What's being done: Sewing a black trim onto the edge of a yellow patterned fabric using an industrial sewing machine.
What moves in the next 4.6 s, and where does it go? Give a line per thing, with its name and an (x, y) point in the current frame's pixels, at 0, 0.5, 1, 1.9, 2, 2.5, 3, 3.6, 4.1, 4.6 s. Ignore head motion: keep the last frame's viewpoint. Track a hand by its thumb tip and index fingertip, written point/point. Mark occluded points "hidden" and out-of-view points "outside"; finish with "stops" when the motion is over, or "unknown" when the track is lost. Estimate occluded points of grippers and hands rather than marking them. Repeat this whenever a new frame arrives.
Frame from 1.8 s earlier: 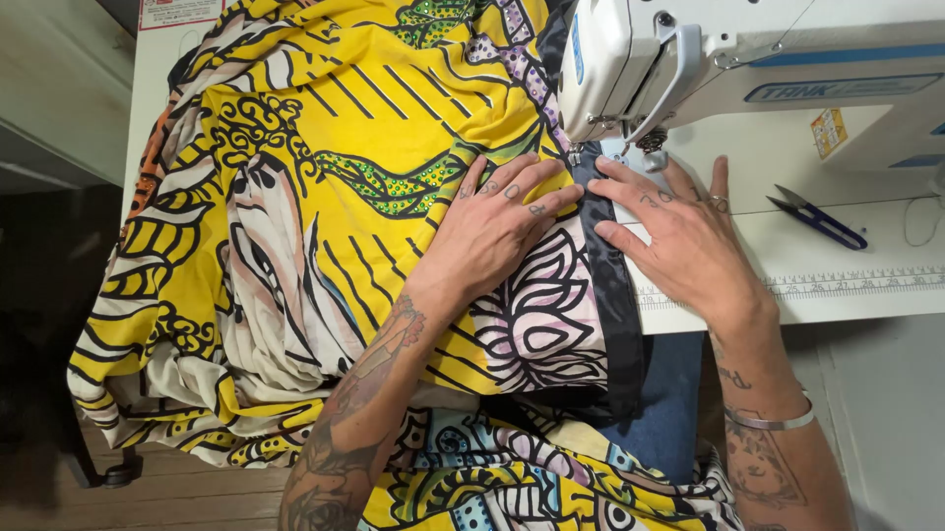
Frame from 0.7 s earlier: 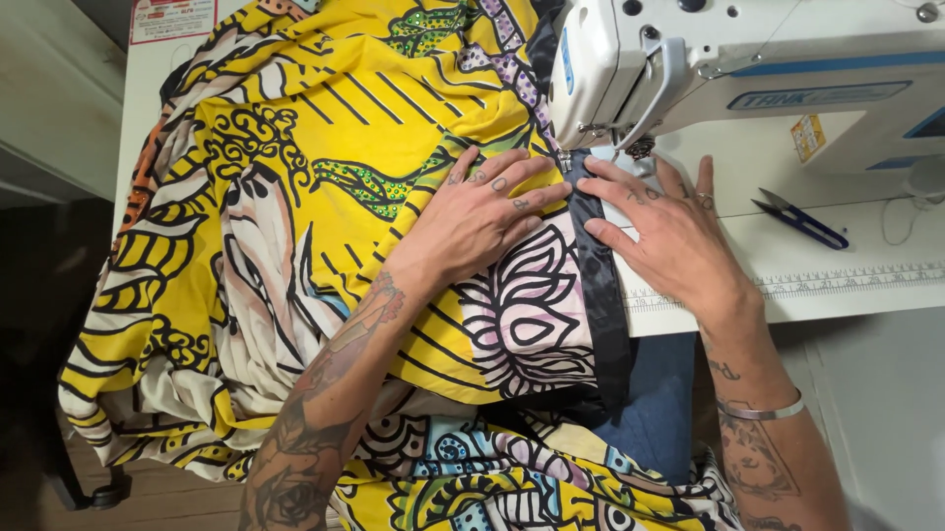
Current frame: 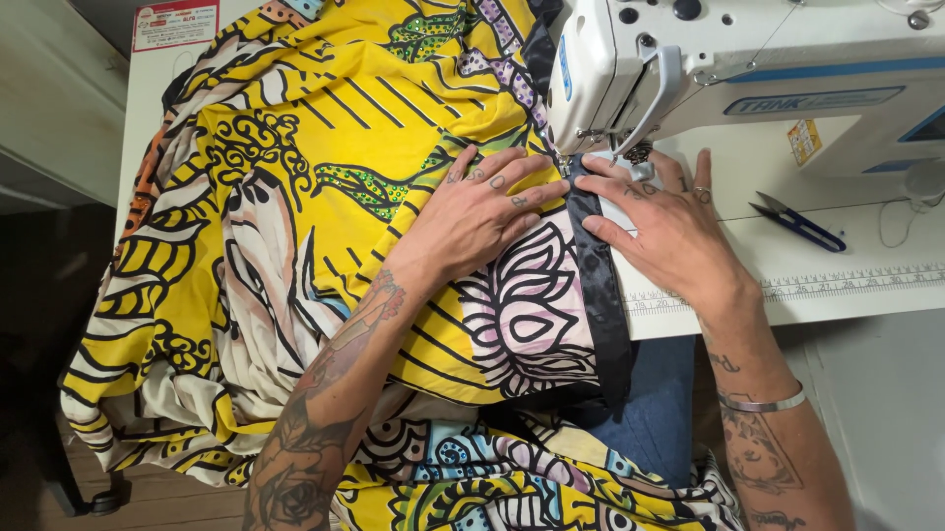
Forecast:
yellow patterned fabric with black trim: (344, 245) (344, 245) (344, 244) (347, 245) (346, 247) (350, 248) (353, 248) (355, 259) (360, 253) (364, 256)
left hand: (539, 219)/(568, 184) (539, 217)/(568, 185) (539, 215)/(568, 187) (539, 209)/(568, 179) (540, 212)/(568, 181) (547, 273)/(583, 224) (585, 414)/(592, 405) (627, 432)/(624, 448) (611, 436)/(606, 423) (496, 389)/(518, 332)
right hand: (590, 228)/(580, 182) (588, 225)/(579, 177) (590, 222)/(577, 167) (601, 286)/(588, 233) (605, 292)/(593, 235) (645, 293)/(643, 273) (650, 381)/(644, 368) (641, 416)/(634, 410) (643, 422)/(639, 408) (638, 429)/(638, 416)

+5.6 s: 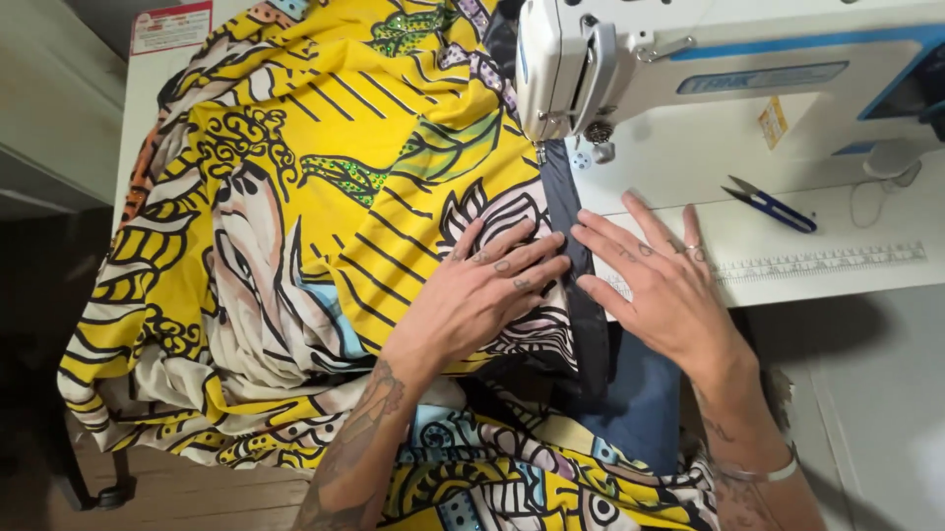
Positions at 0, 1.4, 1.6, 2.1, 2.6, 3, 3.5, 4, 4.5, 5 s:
left hand: (540, 301)/(569, 259) (541, 307)/(567, 268) (540, 304)/(565, 266) (541, 300)/(563, 261) (537, 299)/(563, 258) (538, 293)/(562, 255) (536, 290)/(560, 251) (537, 285)/(560, 248) stops
right hand: (581, 283)/(574, 225) (586, 281)/(568, 227) (583, 278)/(566, 225) (583, 273)/(566, 221) (584, 266)/(565, 216) (582, 263)/(564, 214) (581, 259)/(564, 210) (580, 255)/(562, 208) (583, 253)/(562, 203) (585, 249)/(563, 200)

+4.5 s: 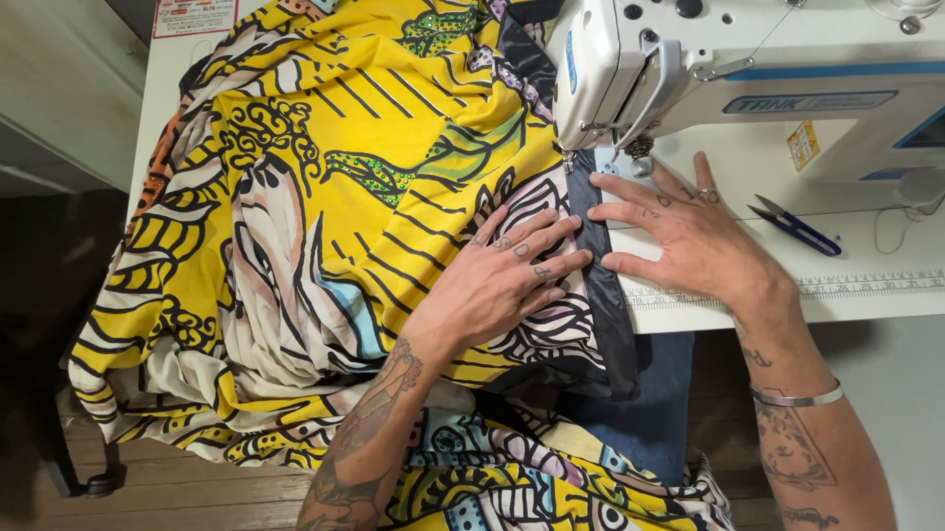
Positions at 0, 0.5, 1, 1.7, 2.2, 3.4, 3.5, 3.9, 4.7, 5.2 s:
left hand: (563, 292)/(589, 257) (564, 290)/(590, 255) (562, 286)/(588, 249) (560, 279)/(585, 242) (559, 275)/(584, 238) (559, 265)/(583, 227) (558, 262)/(583, 227) (559, 262)/(582, 224) (557, 253)/(581, 214) (560, 251)/(583, 212)
right hand: (608, 265)/(589, 214) (610, 262)/(591, 211) (608, 258)/(591, 209) (604, 247)/(587, 198) (605, 243)/(587, 195) (603, 231)/(583, 183) (602, 228)/(582, 180) (601, 224)/(582, 175) (600, 218)/(584, 168) (599, 208)/(585, 161)

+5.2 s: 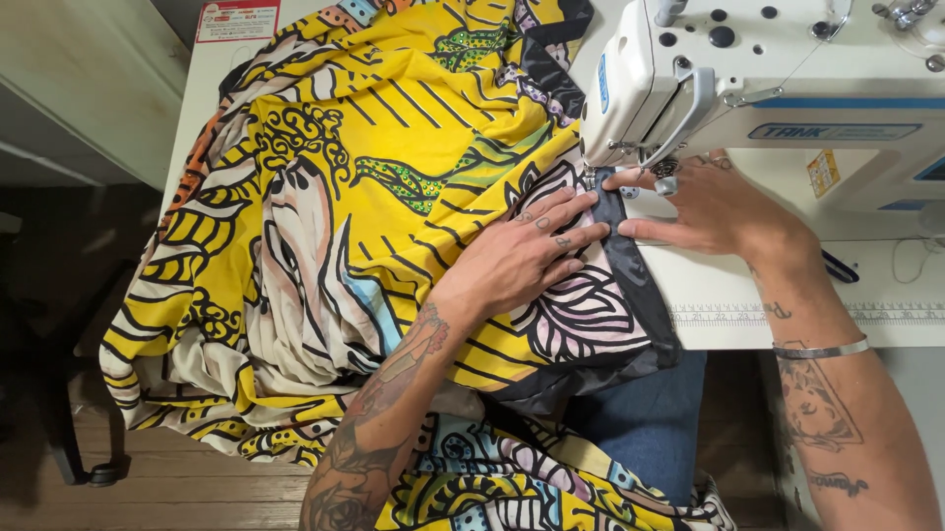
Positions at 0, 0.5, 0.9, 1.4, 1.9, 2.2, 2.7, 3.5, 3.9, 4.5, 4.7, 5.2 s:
yellow patterned fabric with black trim: (374, 240) (375, 239) (375, 239) (373, 240) (375, 241) (377, 241) (390, 247) (376, 206) (395, 188) (388, 236) (392, 238) (396, 240)
left hand: (583, 266)/(607, 229) (582, 271)/(609, 237) (581, 267)/(609, 235) (579, 264)/(606, 231) (579, 262)/(604, 231) (578, 266)/(604, 227) (288, 278)/(271, 236) (277, 93)/(282, 73) (289, 65)/(283, 66) (371, 323)/(384, 309) (321, 316)/(328, 297) (516, 382)/(541, 354)
right hand: (623, 226)/(610, 179) (625, 220)/(608, 176) (623, 220)/(606, 172) (622, 216)/(599, 172) (686, 282)/(695, 256) (694, 324)/(695, 300) (691, 327)/(678, 297) (594, 380)/(631, 305) (581, 373)/(625, 303) (599, 375)/(636, 309) (597, 374)/(637, 310) (636, 357)/(638, 341)

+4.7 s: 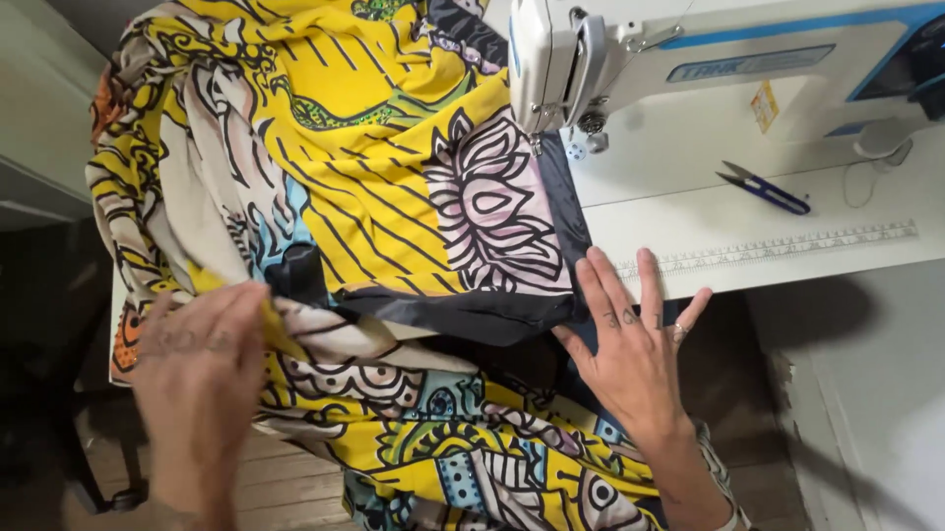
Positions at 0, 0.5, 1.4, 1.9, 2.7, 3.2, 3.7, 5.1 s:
left hand: (263, 307)/(265, 287) (474, 348)/(493, 317) (552, 285)/(552, 281) (547, 301)/(548, 294) (559, 298)/(566, 289) (558, 308)/(572, 298) (559, 306)/(570, 303) (538, 329)/(550, 306)
right hand: (553, 329)/(582, 261) (584, 307)/(584, 291) (614, 291)/(606, 283) (598, 297)/(597, 294) (579, 305)/(592, 293) (600, 299)/(599, 292) (582, 304)/(579, 300) (596, 315)/(584, 311)

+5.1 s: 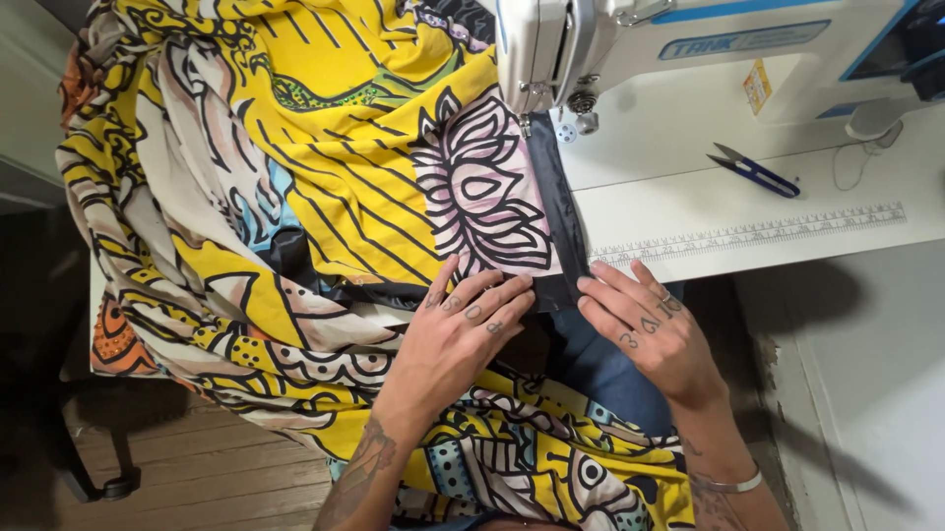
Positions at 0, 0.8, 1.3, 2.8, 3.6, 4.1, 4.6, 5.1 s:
left hand: (524, 319)/(536, 295) (592, 300)/(609, 266) (576, 305)/(583, 292) (552, 313)/(557, 306) (523, 301)/(560, 276) (531, 305)/(568, 285) (528, 313)/(564, 288) (518, 321)/(553, 293)
right hand: (582, 304)/(569, 300) (598, 284)/(599, 284) (596, 290)/(587, 293) (558, 281)/(555, 259) (564, 308)/(557, 260) (582, 306)/(569, 260) (563, 340)/(552, 272) (562, 349)/(541, 276)

